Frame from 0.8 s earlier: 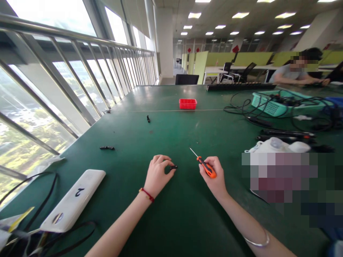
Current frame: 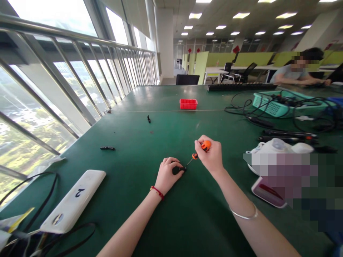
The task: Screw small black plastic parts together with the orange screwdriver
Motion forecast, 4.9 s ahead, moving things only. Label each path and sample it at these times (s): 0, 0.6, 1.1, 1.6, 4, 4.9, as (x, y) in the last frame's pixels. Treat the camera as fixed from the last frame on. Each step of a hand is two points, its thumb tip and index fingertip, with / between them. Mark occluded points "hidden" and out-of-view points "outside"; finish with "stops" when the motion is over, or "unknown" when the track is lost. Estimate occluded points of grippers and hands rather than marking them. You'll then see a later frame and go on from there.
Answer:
left hand: (182, 171)/(183, 170) (182, 172)/(183, 170) (182, 171)/(183, 170) (183, 171)/(184, 169) (76, 206)/(78, 139) (175, 177)/(181, 170)
right hand: (196, 142)/(200, 150) (195, 144)/(199, 153) (195, 144)/(200, 152) (192, 142)/(196, 150) (193, 151)/(194, 150) (190, 146)/(194, 157)

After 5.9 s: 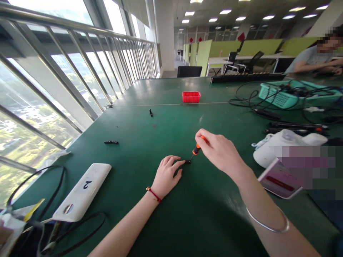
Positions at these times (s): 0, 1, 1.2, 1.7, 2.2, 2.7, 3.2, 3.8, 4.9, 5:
left hand: (180, 169)/(187, 163) (180, 169)/(186, 162) (180, 170)/(186, 162) (180, 170)/(186, 163) (180, 170)/(186, 163) (181, 169)/(186, 162) (180, 169)/(185, 162) (178, 167)/(183, 164) (176, 166)/(180, 160) (175, 167)/(180, 162)

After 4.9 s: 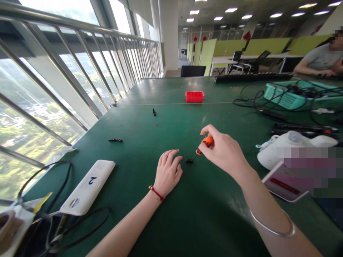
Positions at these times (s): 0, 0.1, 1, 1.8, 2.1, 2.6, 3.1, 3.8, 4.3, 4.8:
orange and black screwdriver: (201, 149) (201, 149) (202, 150) (202, 149) (203, 149) (201, 149) (197, 149) (197, 150) (196, 148) (194, 146)
left hand: (178, 165)/(183, 159) (178, 166)/(183, 161) (178, 167)/(184, 165) (181, 172)/(189, 166) (183, 175)/(192, 165) stops
right hand: (203, 143)/(202, 138) (199, 142)/(203, 144) (202, 139)/(205, 146) (203, 143)/(202, 140) (204, 140)/(204, 141) (197, 143)/(201, 145) (195, 141)/(198, 147) (195, 141)/(199, 147) (192, 142)/(196, 140) (187, 136)/(193, 141)

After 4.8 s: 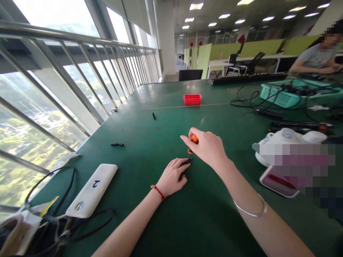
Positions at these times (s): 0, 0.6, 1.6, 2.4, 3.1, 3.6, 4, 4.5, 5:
orange and black screwdriver: (192, 146) (192, 143) (192, 145) (199, 153) (195, 160) (194, 160) (196, 159) (195, 159) (197, 156)
small black plastic part: (188, 161) (188, 160) (188, 160) (188, 162) (191, 164) (189, 165) (182, 157) (178, 154) (181, 156)
left hand: (184, 177)/(192, 166) (181, 177)/(191, 165) (182, 178)/(192, 165) (185, 166)/(183, 161) (187, 159)/(190, 163) (189, 161)/(190, 165) (181, 158)/(183, 156) (176, 156)/(180, 153) (179, 156)/(181, 155)
right hand: (185, 137)/(191, 142) (189, 140)/(187, 136) (189, 142)/(189, 138) (203, 160)/(197, 157) (195, 166)/(194, 165) (196, 167)/(193, 164) (198, 167)/(194, 164) (198, 167)/(194, 164) (199, 163)/(194, 162)

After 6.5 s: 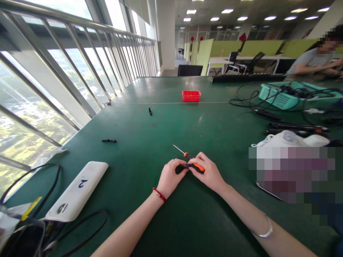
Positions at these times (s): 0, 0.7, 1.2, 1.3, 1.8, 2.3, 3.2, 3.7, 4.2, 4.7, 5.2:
orange and black screwdriver: (190, 159) (191, 160) (189, 163) (188, 163) (189, 162) (189, 163) (210, 162) (208, 159) (205, 158) (205, 156) (208, 162)
left hand: (188, 170)/(189, 168) (187, 170)/(186, 168) (182, 173)/(184, 172) (182, 172)/(183, 171) (184, 171)/(184, 171) stops
right hand: (192, 168)/(189, 166) (192, 168)/(190, 166) (190, 171)/(187, 168) (190, 172)/(188, 169) (190, 172)/(189, 170) (191, 172)/(188, 170) (213, 153)/(214, 162) (206, 151)/(211, 161) (203, 154)/(205, 153) (200, 161)/(203, 146) (203, 157)/(204, 165)

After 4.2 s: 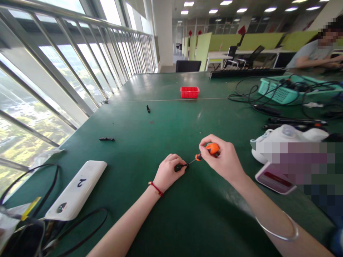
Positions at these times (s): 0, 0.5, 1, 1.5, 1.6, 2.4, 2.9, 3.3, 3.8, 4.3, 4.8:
orange and black screwdriver: (203, 154) (203, 153) (206, 159) (193, 158) (192, 159) (193, 163) (194, 163) (193, 163) (194, 162) (194, 162) (196, 159)
left hand: (184, 168)/(186, 167) (184, 167)/(186, 168) (184, 167)/(186, 167) (184, 165)/(186, 163) (185, 165)/(187, 164) (179, 166)/(179, 168) (181, 167)/(182, 169) (180, 167)/(182, 169) (180, 169)/(184, 169) (184, 171)/(184, 166) (183, 170)/(184, 170)
right hand: (201, 150)/(203, 150) (198, 157)/(201, 142) (201, 153)/(202, 162) (188, 166)/(187, 163) (189, 166)/(188, 164) (190, 170)/(188, 168) (190, 169)/(188, 168) (190, 169)/(188, 168) (190, 168)/(188, 167) (191, 169)/(189, 167) (195, 166)/(191, 165)

